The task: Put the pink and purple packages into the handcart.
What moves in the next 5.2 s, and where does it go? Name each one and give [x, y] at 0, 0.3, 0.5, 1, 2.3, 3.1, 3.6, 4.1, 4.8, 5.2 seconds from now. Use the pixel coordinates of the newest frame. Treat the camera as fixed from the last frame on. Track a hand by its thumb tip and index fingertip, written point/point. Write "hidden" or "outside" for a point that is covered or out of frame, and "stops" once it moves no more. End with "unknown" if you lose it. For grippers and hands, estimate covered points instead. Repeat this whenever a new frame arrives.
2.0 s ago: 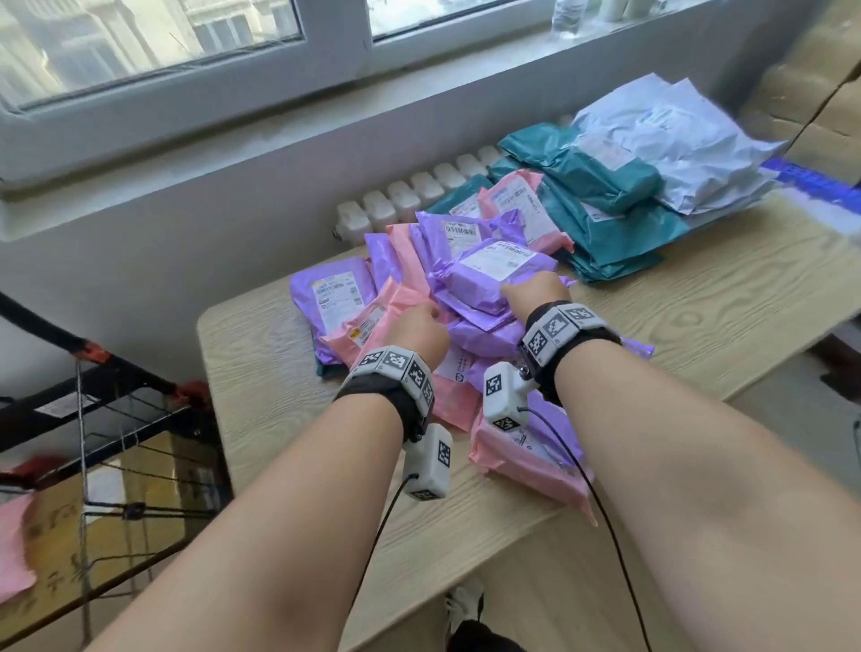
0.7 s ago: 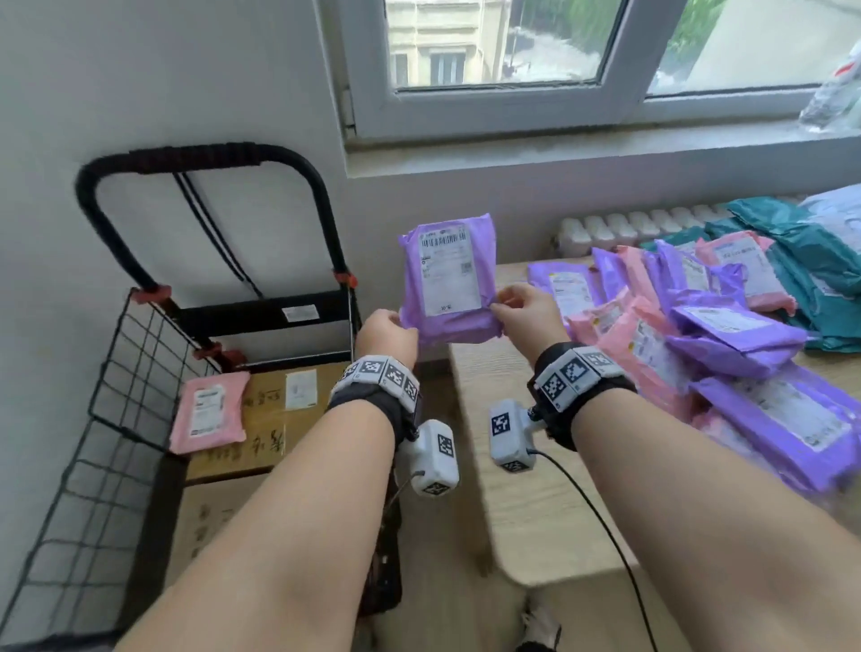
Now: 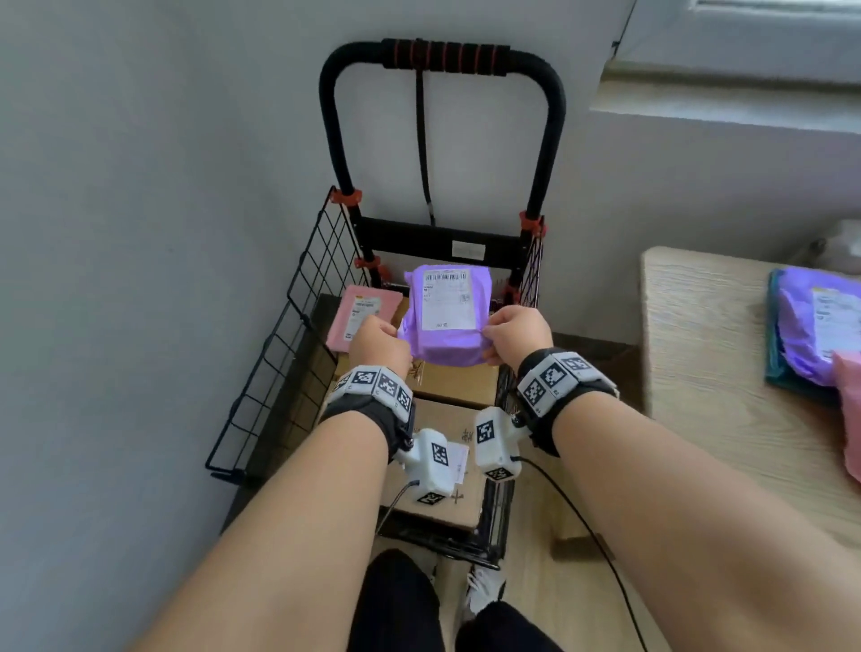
purple mailer package: [447, 312] [429, 320] [428, 314] [419, 322] stops
purple mailer package: outside outside outside outside outside outside outside outside outside [658, 319]
left hand: [395, 347]/[400, 335] [379, 343]/[395, 338] [381, 331]/[391, 326] [383, 343]/[391, 342] [499, 333]/[513, 309] outside outside outside outside [620, 294]/[631, 298]
right hand: [491, 333]/[482, 334] [462, 335]/[457, 332] [450, 335]/[446, 326] [431, 342]/[432, 335] [607, 356]/[595, 341] outside outside outside outside [746, 293]/[745, 264]

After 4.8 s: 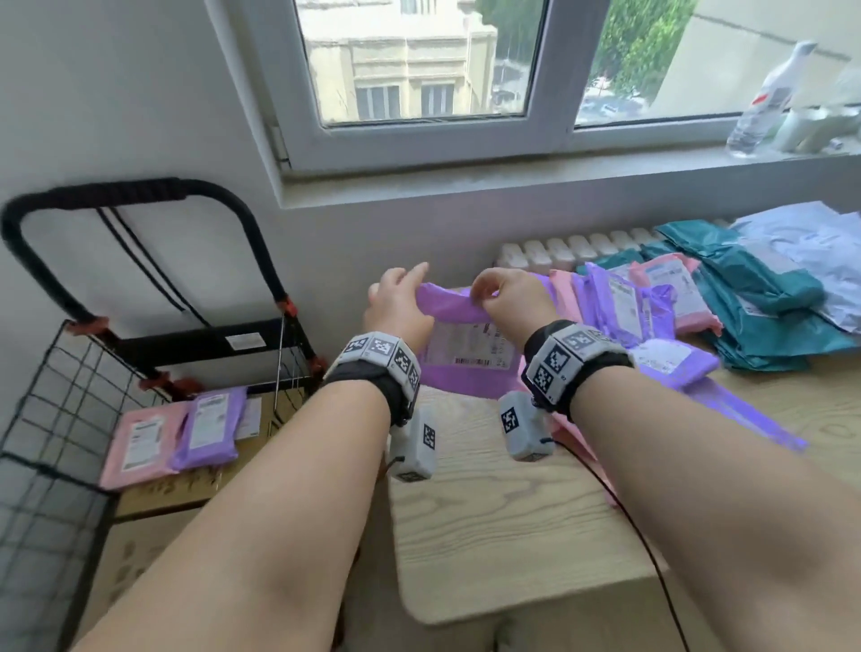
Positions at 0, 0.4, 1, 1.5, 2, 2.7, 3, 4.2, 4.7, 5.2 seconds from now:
purple mailer package: [468, 343] [340, 359] [214, 364] [217, 399] [273, 410] stops
purple mailer package: [680, 449] [680, 449] [680, 449] [680, 449] [680, 449] [680, 449] [680, 449] [680, 449] [693, 438] [658, 446]
left hand: [423, 313]/[428, 269] [261, 354]/[275, 353] [142, 404]/[148, 404] [148, 430]/[158, 424] [213, 449]/[231, 436] [193, 454]/[214, 444] [145, 445]/[171, 431] [524, 417]/[539, 412] [663, 477]/[648, 475] [632, 471]/[622, 449]
right hand: [488, 302]/[466, 304] [336, 327]/[338, 305] [234, 400]/[225, 399] [225, 422]/[213, 416] [276, 424]/[282, 406] [259, 426]/[268, 420] [233, 417]/[237, 411] [641, 444]/[640, 430] [770, 459]/[765, 438] [688, 481]/[681, 467]

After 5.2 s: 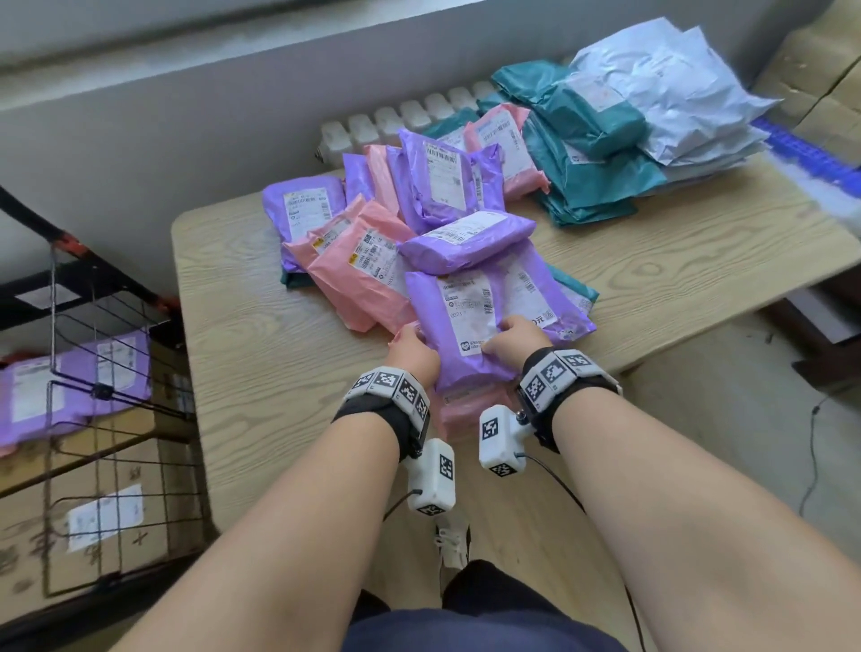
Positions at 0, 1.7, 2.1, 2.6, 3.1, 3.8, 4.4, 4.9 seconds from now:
purple mailer package: [461, 320] [66, 387] outside outside outside outside stops
left hand: [428, 350]/[428, 330] [47, 450]/[56, 452] outside outside outside outside outside [193, 398]/[220, 388]
right hand: [486, 347]/[488, 335] [104, 400]/[78, 407] outside outside outside outside [22, 387]/[6, 383] [292, 380]/[292, 362]

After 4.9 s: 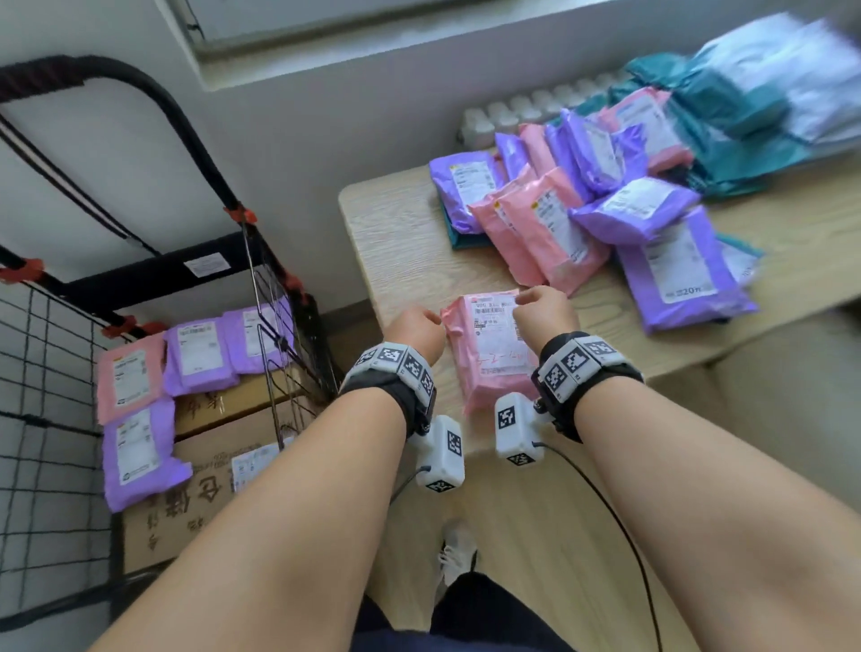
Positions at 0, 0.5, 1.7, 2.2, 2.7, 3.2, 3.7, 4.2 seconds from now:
pink mailer package: [492, 344] [490, 339] [194, 396] [210, 415] stops
left hand: [433, 326]/[445, 322] [476, 373]/[472, 377] [156, 429]/[168, 426] [170, 448]/[185, 442] [156, 444]/[171, 436] [133, 398]/[146, 375] [317, 308]/[327, 292] [510, 263]/[516, 250]
right hand: [521, 312]/[511, 300] [520, 360]/[517, 354] [200, 408]/[197, 398] [210, 430]/[218, 418] [217, 429]/[232, 408] [212, 362]/[213, 343] [411, 299]/[410, 282] [612, 286]/[612, 271]

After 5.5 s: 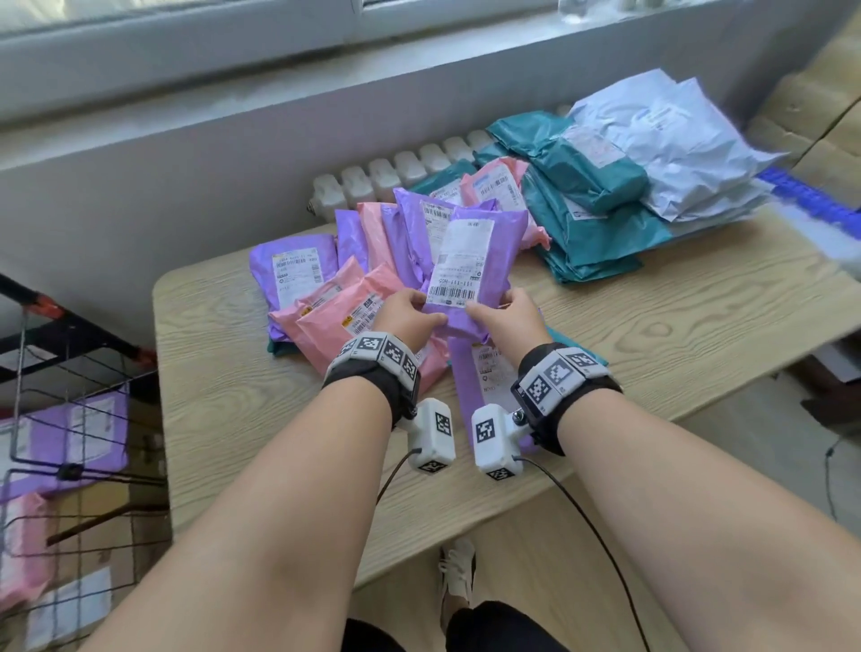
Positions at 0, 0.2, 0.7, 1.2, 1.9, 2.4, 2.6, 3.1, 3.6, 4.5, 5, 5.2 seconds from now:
purple mailer package: [470, 265] [427, 242] [190, 362] outside outside [29, 541] [51, 521] [60, 530] [66, 540] stops
left hand: [444, 321]/[438, 308] [411, 309]/[412, 302] [104, 328]/[106, 283] outside outside outside outside/[24, 533] outside/[26, 542] outside [76, 476]/[110, 427] [321, 434]/[345, 411] [406, 420]/[417, 392]
right hand: [466, 303]/[483, 303] [465, 287]/[470, 284] [223, 313]/[199, 315] outside outside [25, 548]/[61, 511] [44, 537]/[77, 504] [49, 533]/[75, 501] outside/[20, 476] [223, 456]/[256, 407] [436, 446]/[467, 412] [512, 424]/[531, 392]

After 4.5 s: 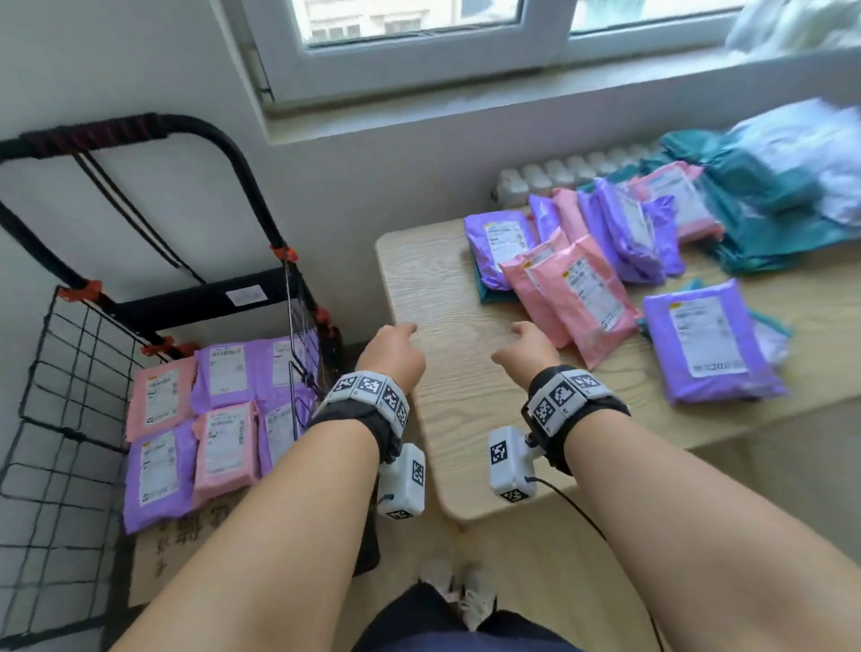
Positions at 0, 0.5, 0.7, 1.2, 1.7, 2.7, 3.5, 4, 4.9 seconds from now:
purple mailer package: [708, 341] [708, 341] [708, 341] [704, 340] [677, 325] [248, 453] [149, 487] [148, 544] [135, 565]
left hand: [407, 347]/[415, 322] [586, 343]/[592, 334] [641, 348]/[639, 332] [684, 360]/[673, 357] [653, 348]/[634, 330] [206, 512]/[215, 500] [123, 515]/[150, 516] [149, 571]/[153, 578] [158, 541]/[161, 555]
right hand: [501, 353]/[514, 324] [677, 367]/[695, 348] [733, 363]/[743, 344] [753, 349]/[743, 347] [731, 334]/[725, 336] [288, 441]/[279, 438] [168, 447]/[168, 447] [156, 490]/[162, 501] [145, 478]/[142, 478]

